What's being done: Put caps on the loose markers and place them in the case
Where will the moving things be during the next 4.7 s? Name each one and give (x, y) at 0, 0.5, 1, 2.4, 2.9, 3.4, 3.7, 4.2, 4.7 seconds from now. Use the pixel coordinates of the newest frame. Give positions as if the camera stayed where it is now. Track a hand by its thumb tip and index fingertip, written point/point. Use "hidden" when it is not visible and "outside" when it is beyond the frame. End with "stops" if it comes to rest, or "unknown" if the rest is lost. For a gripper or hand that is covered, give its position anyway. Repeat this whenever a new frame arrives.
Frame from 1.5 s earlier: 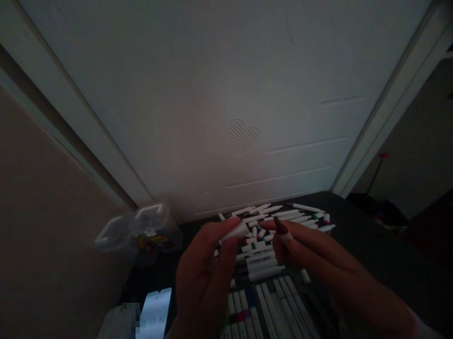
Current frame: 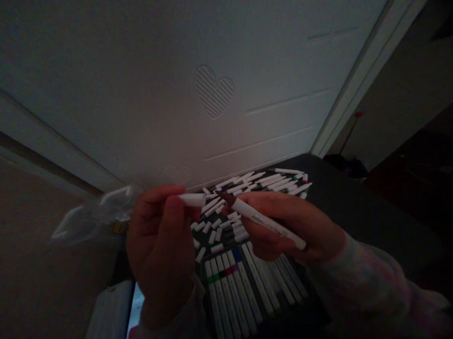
white marker cap: (192, 200) (187, 195) (192, 195) (206, 203) (210, 204) (216, 208) (215, 209) (217, 206) (219, 206)
white marker with brown tip: (263, 220) (264, 218) (262, 220) (259, 227) (257, 229) (256, 230) (255, 231) (257, 228) (261, 228)
left hand: (179, 194)/(181, 191) (171, 189)/(174, 185) (179, 187)/(177, 188) (194, 196)/(191, 192) (199, 195)/(195, 192) (204, 200)/(200, 196) (205, 202)/(201, 199) (207, 204)/(198, 191) (200, 203)/(198, 189)
right hand: (248, 202)/(230, 217) (250, 200)/(229, 211) (250, 203)/(228, 212) (240, 208)/(224, 220) (237, 209)/(224, 220) (235, 213)/(219, 219) (235, 216)/(219, 219) (239, 209)/(224, 218) (242, 208)/(227, 218)

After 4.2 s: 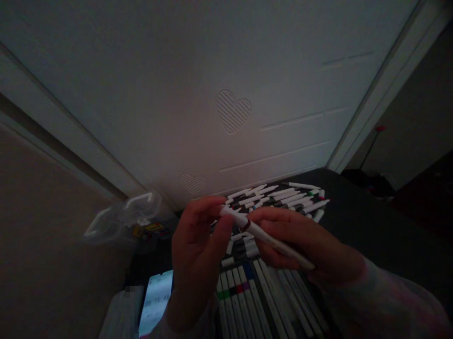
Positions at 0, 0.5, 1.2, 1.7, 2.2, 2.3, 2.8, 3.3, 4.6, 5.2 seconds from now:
white marker cap: (237, 218) (239, 218) (243, 220) (257, 221) (275, 229) (287, 223) (340, 197) (353, 208) (366, 209) (373, 215)
white marker with brown tip: (276, 244) (280, 244) (260, 241) hidden hidden hidden (306, 224) (319, 233) (328, 233) (334, 238)
left hand: (228, 216)/(220, 203) (222, 215)/(220, 201) (236, 218)/(237, 208) (260, 229)/(262, 215) (274, 238)/(270, 209) (277, 241)/(264, 207) (296, 262)/(285, 244) (299, 269)/(293, 267) (301, 265)/(301, 275) (300, 268)/(294, 276)
right hand: (258, 223)/(242, 230) (260, 222)/(246, 231) (251, 230)/(238, 236) (267, 209)/(251, 242) (267, 214)/(247, 227) (282, 202)/(262, 228) (338, 171)/(297, 183) (361, 179)/(318, 197) (378, 181)/(341, 218) (385, 187)/(346, 217)

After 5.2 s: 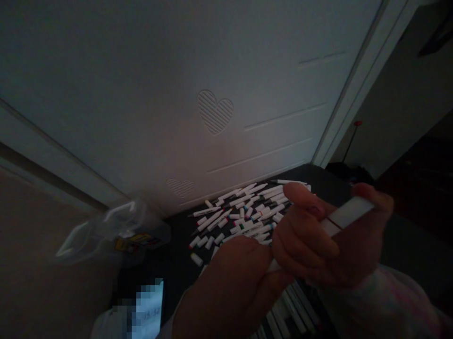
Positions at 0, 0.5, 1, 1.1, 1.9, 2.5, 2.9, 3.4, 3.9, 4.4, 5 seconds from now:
white marker cap: (351, 212) (328, 202) (330, 203) (329, 203) (294, 184) (290, 186) (285, 187) (280, 191) (276, 193) (275, 195) (271, 199)
white marker with brown tip: (317, 237) (296, 232) (298, 233) (298, 233) (271, 225) (270, 231) (272, 235) (265, 243) (269, 250) (266, 248) (276, 259)
left hand: (287, 270)/(283, 277) (278, 267)/(272, 270) (278, 268)/(272, 273) (278, 268)/(272, 273) (267, 254)/(267, 263) (264, 250)/(270, 283) (271, 269)/(278, 260) (265, 247)/(264, 274) (268, 249)/(268, 271) (267, 249)/(264, 272) (273, 250)/(273, 270)
right hand: (359, 184)/(325, 216) (330, 166)/(309, 215) (332, 166)/(312, 217) (332, 165)/(313, 218) (310, 159)/(286, 186) (302, 170)/(276, 175) (293, 169)/(273, 180) (286, 175)/(269, 187) (279, 178)/(265, 189) (277, 180)/(264, 190) (271, 184)/(258, 193)

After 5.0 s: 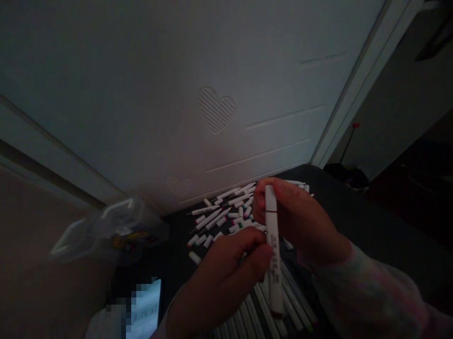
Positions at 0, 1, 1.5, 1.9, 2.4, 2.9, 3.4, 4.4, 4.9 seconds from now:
white marker cap: (270, 198) (263, 199) (263, 222) (263, 235) (263, 246) hidden hidden (267, 261) (267, 261)
white marker with brown tip: (275, 257) (276, 246) (277, 261) (278, 271) (278, 279) (278, 295) stops
left hand: (271, 248)/(272, 268) (276, 244)/(272, 256) unknown

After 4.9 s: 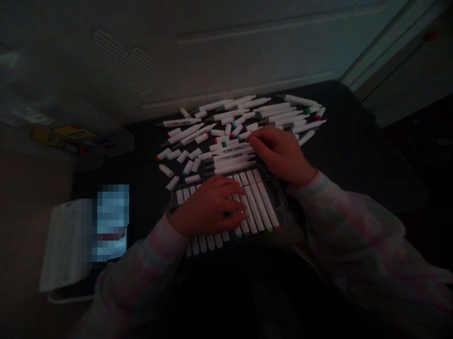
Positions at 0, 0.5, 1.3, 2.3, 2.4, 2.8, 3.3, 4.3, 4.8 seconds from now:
white marker cap: (243, 180) (243, 180) (243, 180) (206, 196) (204, 195) hidden hidden hidden hidden
white marker with brown tip: (248, 206) (248, 206) (248, 206) (214, 226) (212, 227) hidden hidden hidden hidden
clear plastic marker case: (228, 213) (228, 213) (228, 213) (196, 232) (198, 233) (203, 229) (213, 226) (226, 185) (225, 187)
left hand: (245, 218)/(247, 213) (245, 216)/(246, 209) (171, 214)/(169, 217) (133, 225)/(134, 218) unknown
right hand: (251, 141)/(247, 144) (247, 148)/(243, 151) (257, 139)/(252, 144) (239, 182)/(242, 182) (241, 181)/(241, 178) (224, 215)/(213, 190) (220, 222)/(205, 169) (243, 148)/(243, 158) (243, 152)/(247, 159)

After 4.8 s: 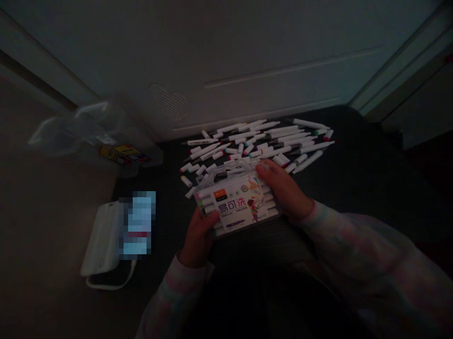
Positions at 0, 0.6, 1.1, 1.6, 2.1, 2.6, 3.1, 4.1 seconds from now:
left hand: (219, 209)/(217, 191) (218, 190)/(220, 181) (216, 191)/(219, 183) (216, 193)/(219, 187) (216, 194)/(220, 185) (217, 194)/(220, 184) (217, 194)/(221, 184) (217, 198)/(221, 185)
right hand: (254, 168)/(257, 174) (263, 161)/(263, 171) (257, 167)/(260, 175) (258, 168)/(261, 174) (258, 169)/(262, 175) (258, 168)/(262, 176) (258, 169)/(260, 173) (262, 179)/(262, 166)

